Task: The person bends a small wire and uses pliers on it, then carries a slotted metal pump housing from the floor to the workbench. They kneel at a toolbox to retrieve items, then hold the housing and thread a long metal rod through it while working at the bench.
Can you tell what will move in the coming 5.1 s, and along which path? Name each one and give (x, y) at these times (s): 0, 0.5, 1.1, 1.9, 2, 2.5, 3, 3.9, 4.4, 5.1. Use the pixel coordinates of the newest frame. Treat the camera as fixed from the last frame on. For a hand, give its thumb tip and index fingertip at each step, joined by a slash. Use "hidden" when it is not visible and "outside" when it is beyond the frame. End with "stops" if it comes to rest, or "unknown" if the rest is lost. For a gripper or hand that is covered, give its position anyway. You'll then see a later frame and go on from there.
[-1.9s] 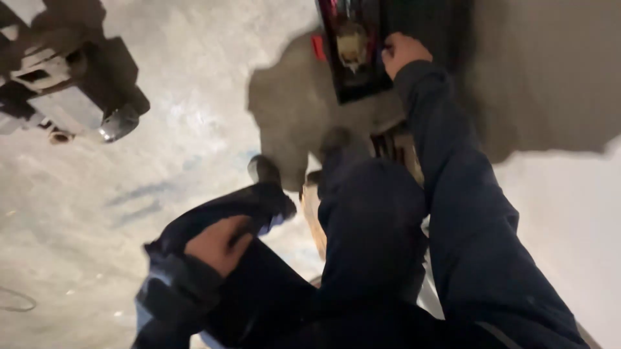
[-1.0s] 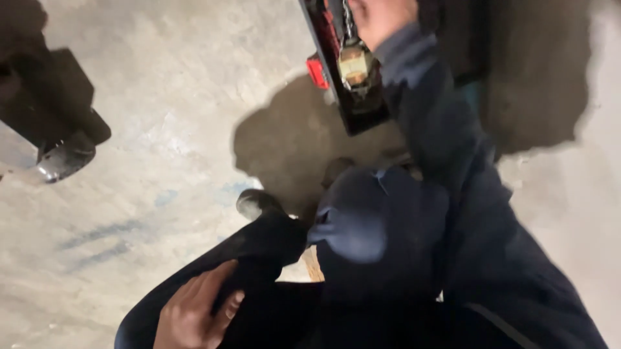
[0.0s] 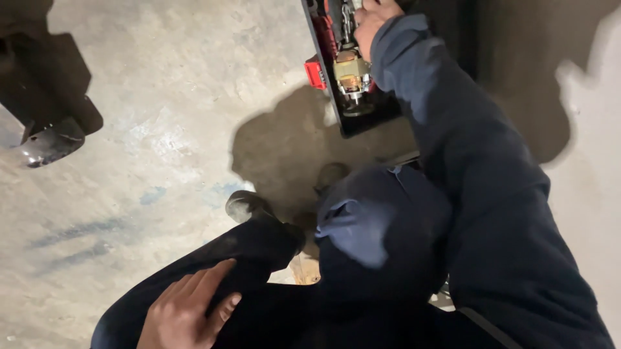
small electric motor with copper windings: (350, 70) (347, 61) (437, 40) (421, 59) stops
left hand: (236, 293)/(226, 259) (235, 286)/(231, 249) (234, 290)/(228, 254) (238, 297)/(235, 257) (237, 295)/(234, 258) (229, 305)/(222, 266) (228, 311)/(222, 267) (224, 307)/(220, 264) (223, 312)/(215, 272) (235, 310)/(232, 268)
right hand: (368, 45)/(363, 36) (330, 75)/(356, 38) (419, 46)/(443, 25) (405, 60)/(408, 42) (372, 75)/(364, 65) (347, 82)/(353, 73) (345, 86)/(347, 82) (345, 78)/(354, 72) (345, 74)/(353, 70) (350, 68)/(355, 62)

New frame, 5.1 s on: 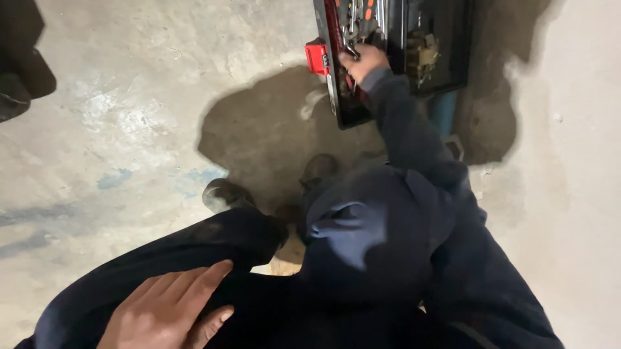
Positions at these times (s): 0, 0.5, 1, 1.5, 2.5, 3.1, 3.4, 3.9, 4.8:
red-handled hand tool: (333, 29) (329, 38) (324, 46) (447, 210) hidden hidden hidden hidden hidden
left hand: (230, 303)/(226, 255) (227, 282)/(216, 241) (249, 232)/(250, 203) (222, 177)/(246, 144) outside unknown
right hand: (346, 54)/(350, 48) (327, 61)/(344, 60) (317, 84)/(327, 78) (425, 224)/(430, 217) outside unknown

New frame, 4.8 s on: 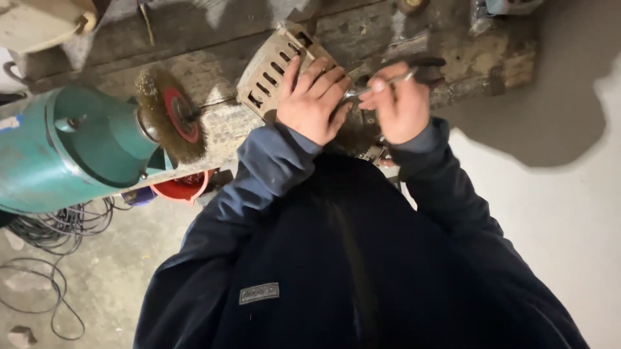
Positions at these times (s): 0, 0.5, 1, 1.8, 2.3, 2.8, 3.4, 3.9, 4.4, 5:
small silver wrench: (380, 85) (392, 141) (324, 251) (310, 317) (322, 223) hidden hidden hidden hidden hidden
slotted beige metal pump housing: (286, 78) (294, 88) (294, 88) (294, 88) (294, 88) (294, 88) (294, 88) (294, 88) (288, 77) (288, 77)
left hand: (346, 105)/(348, 76) (340, 171)/(348, 144) (306, 253)/(308, 249) (305, 321)/(300, 320) (318, 228)/(320, 226) (343, 229)/(344, 218) (327, 256)/(328, 246) (319, 225)/(316, 222) (360, 117)/(357, 74) (359, 94)/(355, 73)
right hand: (379, 76)/(378, 79) (392, 139)/(383, 142) (337, 262)/(341, 255) (354, 279)/(354, 279) (341, 237)/(342, 237) unknown

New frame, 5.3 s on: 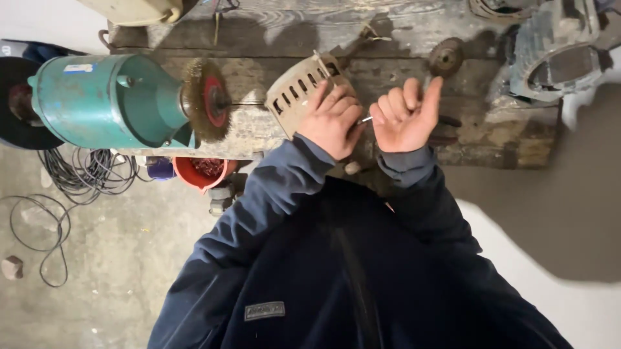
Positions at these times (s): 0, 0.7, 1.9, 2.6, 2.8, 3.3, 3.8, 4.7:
small silver wrench: (372, 118) hidden (375, 123) (376, 123) (380, 119) (358, 132) (379, 116) (371, 126)
slotted beige metal pump housing: (310, 95) (305, 94) (313, 107) stops
left hand: (361, 127)/(361, 109) (353, 132)/(362, 99) (293, 200)/(299, 185) (294, 211)/(300, 200) (295, 212)/(300, 200) (296, 213)/(301, 202) (294, 214)/(299, 202) (276, 207)/(284, 199)
right hand: (437, 81)/(411, 106) (328, 147)/(347, 147) (432, 89)/(416, 114) (441, 103)/(422, 129) (440, 89)/(422, 116) (382, 146)/(378, 159) (440, 84)/(419, 108) (356, 123)/(362, 126)

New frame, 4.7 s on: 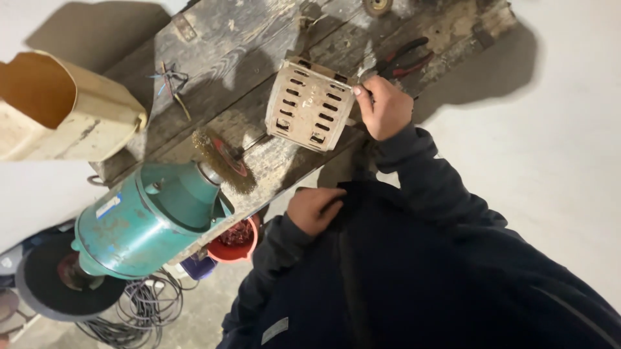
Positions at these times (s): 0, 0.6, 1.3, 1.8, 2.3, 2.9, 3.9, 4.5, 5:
small silver wrench: (368, 83) (369, 91) (372, 87) (372, 91) (371, 95) (370, 93) (371, 89) hidden hidden
left hand: (340, 204)/(342, 192) (332, 217)/(335, 205) stops
right hand: (357, 87)/(364, 86) (358, 91)/(364, 88) (361, 86)/(365, 85) (359, 88)/(367, 88) (357, 91)/(366, 92) (359, 96)/(364, 92) (359, 92)/(369, 86) (361, 89)/(366, 93) (364, 84)/(370, 99)

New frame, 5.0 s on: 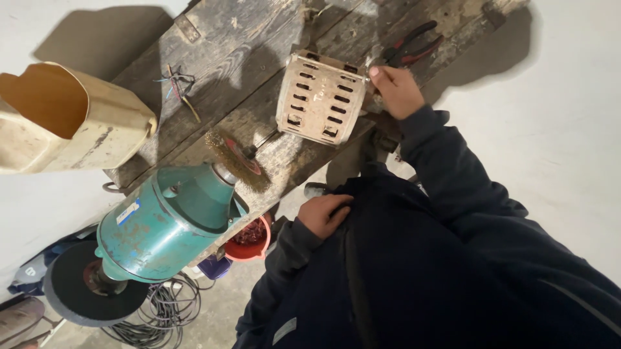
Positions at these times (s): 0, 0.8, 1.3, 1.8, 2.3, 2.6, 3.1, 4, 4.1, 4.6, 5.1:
small silver wrench: hidden hidden hidden (377, 85) (375, 94) (387, 95) (407, 96) (389, 56) (393, 59) (388, 89) (386, 64)
left hand: (347, 211)/(349, 199) (301, 216)/(297, 216) (297, 210)/(299, 210) (292, 215)/(294, 213) (293, 215)/(294, 214) (334, 203)/(334, 187) (401, 132)/(391, 134) (371, 88)/(357, 61) (370, 91)/(358, 63) (371, 97)/(361, 66) (373, 101)/(366, 63)
right hand: (374, 71)/(380, 86) (368, 77)/(372, 83) (371, 77)/(374, 84) (367, 85)/(371, 78) (366, 79)/(370, 73) (414, 105)/(402, 102) (401, 113)/(396, 113) (376, 67)/(377, 73) (372, 76)/(378, 73) (375, 93)/(377, 84) (385, 62)/(381, 74)

